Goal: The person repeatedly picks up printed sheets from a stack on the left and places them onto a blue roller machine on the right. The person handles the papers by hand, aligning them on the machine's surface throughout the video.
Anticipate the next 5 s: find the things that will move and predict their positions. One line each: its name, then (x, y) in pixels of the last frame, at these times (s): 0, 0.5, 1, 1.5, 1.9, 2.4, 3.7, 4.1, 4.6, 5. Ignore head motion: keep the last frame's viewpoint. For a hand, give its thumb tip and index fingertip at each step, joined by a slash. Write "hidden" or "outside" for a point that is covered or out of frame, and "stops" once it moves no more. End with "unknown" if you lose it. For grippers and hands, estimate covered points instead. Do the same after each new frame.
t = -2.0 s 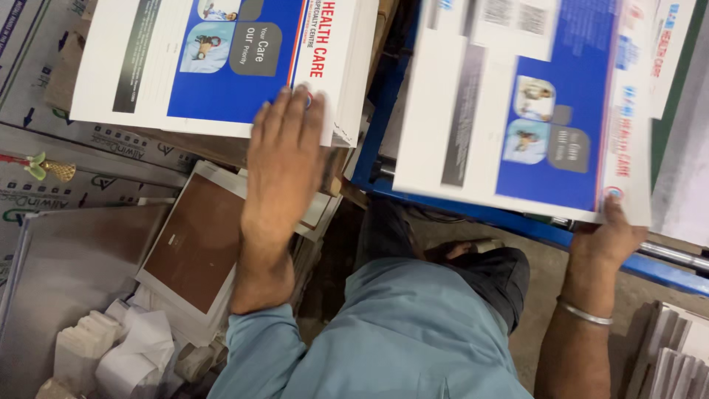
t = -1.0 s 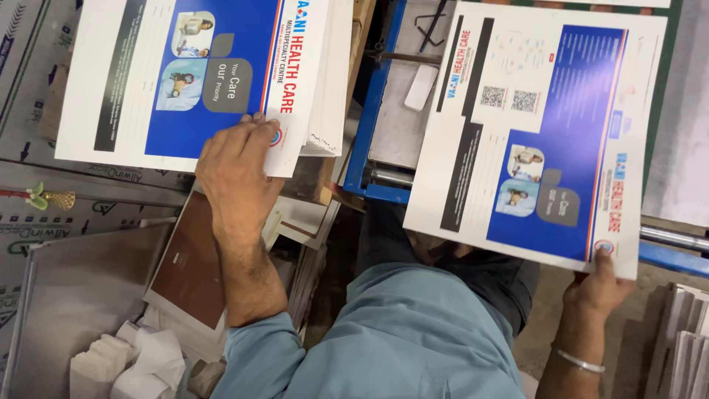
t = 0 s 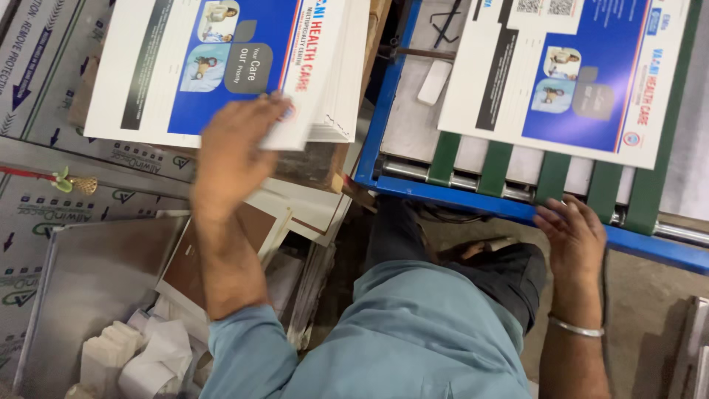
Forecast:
blue and white printed sheet: (211, 61) (360, 81) (549, 76) (533, 116) (598, 82) (653, 3) (653, 3) (653, 3) hidden hidden
blue and white printed sheet: hidden (154, 58) (205, 57) (214, 62) (227, 40) (229, 13) (224, 19) (321, 57) (561, 72) (571, 82)
blue and white printed sheet: hidden hidden hidden hidden hidden hidden hidden (137, 33) (214, 37) (218, 44)
left hand: (272, 151)/(287, 103) (464, 220)/(460, 155) (295, 122)/(286, 83) (279, 126)/(279, 96) (299, 121)/(283, 101) (299, 124)/(280, 102) (271, 160)/(275, 111) (396, 171)/(400, 129) (302, 134)/(283, 88) (279, 138)/(282, 118)
right hand: (573, 204)/(566, 196) (492, 156)/(487, 131) (652, 176)/(672, 164) (623, 260)/(639, 246) (628, 220)/(644, 206) (630, 199)/(625, 193) (544, 215)/(538, 207) (461, 208)/(444, 172) (634, 184)/(656, 170) (631, 203)/(650, 196)

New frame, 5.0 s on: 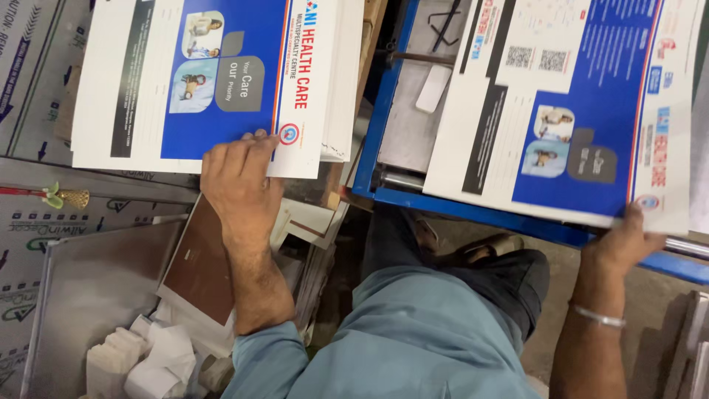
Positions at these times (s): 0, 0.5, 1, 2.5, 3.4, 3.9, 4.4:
blue and white printed sheet: (567, 94) (574, 49) (574, 49) hidden hidden hidden hidden
blue and white printed sheet: (205, 69) (199, 71) (317, 95) (562, 121) (581, 55) stops
blue and white printed sheet: hidden hidden (123, 77) (196, 59) (191, 63) (295, 91) (507, 75)
blue and white printed sheet: hidden hidden hidden hidden hidden (105, 80) (181, 76)
left hand: (272, 157)/(273, 138) (271, 168)/(270, 135) (425, 210)/(430, 168) (276, 142)/(279, 129) (261, 160)/(262, 124) (416, 192)/(423, 153) (295, 150)/(276, 104)
right hand: (629, 207)/(649, 200) (602, 176)/(598, 169) (462, 190)/(448, 162) (619, 222)/(635, 210) (567, 198)/(559, 191) (455, 181)/(442, 149) (630, 168)/(648, 151)

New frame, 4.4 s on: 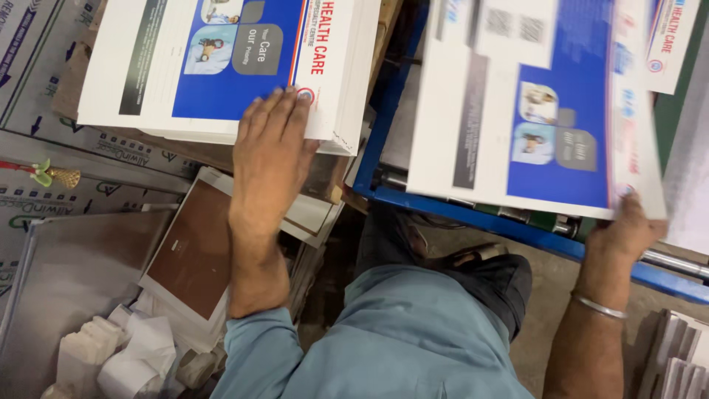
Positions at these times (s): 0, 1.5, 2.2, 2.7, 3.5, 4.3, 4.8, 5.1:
blue and white printed sheet: (534, 83) (591, 70) (591, 70) hidden hidden hidden hidden hidden
blue and white printed sheet: (216, 55) (215, 64) (411, 96) (582, 106) (572, 131) (601, 56) stops
blue and white printed sheet: hidden hidden (182, 58) (221, 57) (232, 48) (228, 49) (334, 68) (387, 84)
left hand: (316, 141)/(304, 93) (286, 155)/(299, 112) (408, 220)/(397, 159) (318, 131)/(314, 97) (315, 129)/(308, 107) (290, 149)/(302, 102) (440, 196)/(444, 149) (456, 265)/(458, 206)
right hand: (628, 188)/(645, 174) (606, 216)/(598, 210) (546, 174)/(549, 150) (654, 223)/(687, 222) (623, 255)/(636, 244) (594, 212)/(590, 207) (468, 183)/(444, 160) (512, 182)/(511, 168)

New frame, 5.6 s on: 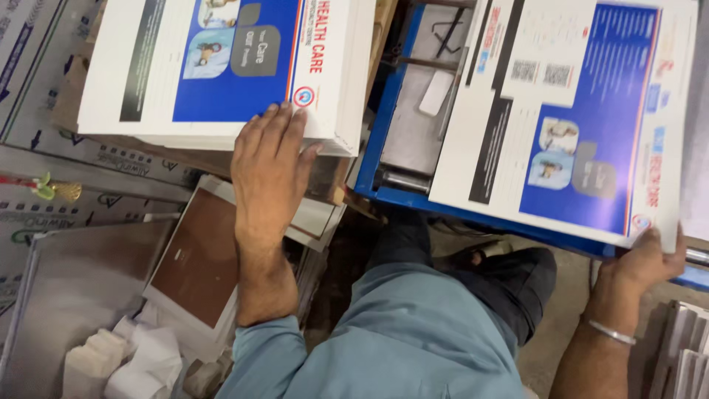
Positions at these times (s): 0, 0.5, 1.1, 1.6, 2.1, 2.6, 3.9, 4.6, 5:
blue and white printed sheet: (565, 105) (558, 146) (581, 72) (610, 16) (610, 16) (610, 16) hidden hidden hidden
blue and white printed sheet: (216, 58) (232, 42) (250, 14) outside (239, 20) (241, 11) (622, 65) outside outside
blue and white printed sheet: hidden hidden hidden hidden hidden hidden (233, 39) (240, 33) (311, 47)
left hand: (319, 146)/(303, 108) (306, 142)/(300, 104) (305, 132)/(305, 114) (309, 138)/(304, 122) (299, 149)/(296, 126) (295, 162)/(292, 123) (311, 140)/(314, 110) (315, 145)/(314, 113) (397, 167)/(403, 121)
right hand: (649, 232)/(671, 216) (634, 279)/(643, 267) (645, 204)/(643, 200) (603, 228)/(602, 222) (544, 205)/(537, 199) (550, 202)/(541, 194) (625, 218)/(646, 202) (618, 165)/(606, 165) (477, 178)/(456, 146)

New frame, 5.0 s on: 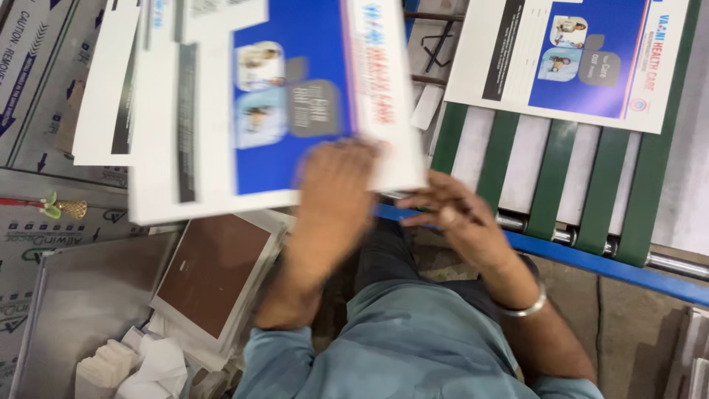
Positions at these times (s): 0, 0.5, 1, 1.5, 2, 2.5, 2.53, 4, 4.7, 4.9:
blue and white printed sheet: (275, 89) (481, 85) (539, 128) (549, 108) (538, 64) (538, 64) (538, 64) (538, 64) hidden hidden
blue and white printed sheet: (109, 83) (198, 78) (210, 81) (209, 76) (203, 85) (271, 91) (287, 97) (540, 135) (556, 71) (564, 54)
blue and white printed sheet: hidden hidden hidden hidden hidden (103, 93) (103, 93) (211, 79) (212, 72) (187, 77)
left hand: (368, 197)/(370, 154) (316, 178)/(299, 133) (293, 170)/(285, 136) (292, 166)/(282, 145) (288, 178)/(280, 145) (362, 191)/(363, 155) (380, 202)/(380, 161) (284, 167)/(280, 145) (284, 181)/(284, 146) (243, 158)/(242, 127)
right hand: (447, 205)/(427, 172) (596, 167)/(609, 150) (628, 253)/(639, 247) (630, 220)/(644, 225) (618, 203)/(608, 199) (455, 212)/(439, 185) (449, 209)/(434, 183) (601, 255)/(619, 245) (608, 201)/(600, 197) (578, 201)/(570, 195)

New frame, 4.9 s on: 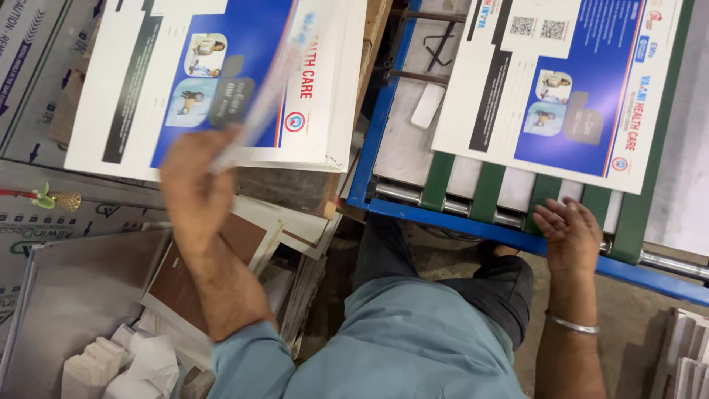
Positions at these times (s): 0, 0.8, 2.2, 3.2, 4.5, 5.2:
blue and white printed sheet: (188, 75) (490, 79) (550, 104) (555, 52) (555, 52) hidden
blue and white printed sheet: (310, 89) (196, 88) (211, 76) (328, 93) (544, 151) (549, 84)
blue and white printed sheet: hidden hidden hidden (121, 85) (210, 69) (203, 82)
left hand: (244, 158)/(243, 127) (301, 171)/(287, 129) (283, 156)/(278, 139) (422, 222)/(422, 172) (282, 160)/(281, 134) (282, 164)/(281, 138)
right hand: (573, 202)/(566, 197) (588, 185)/(607, 166) (619, 202)/(627, 194) (452, 202)/(442, 173) (600, 265)/(613, 253) (607, 207)/(595, 204)

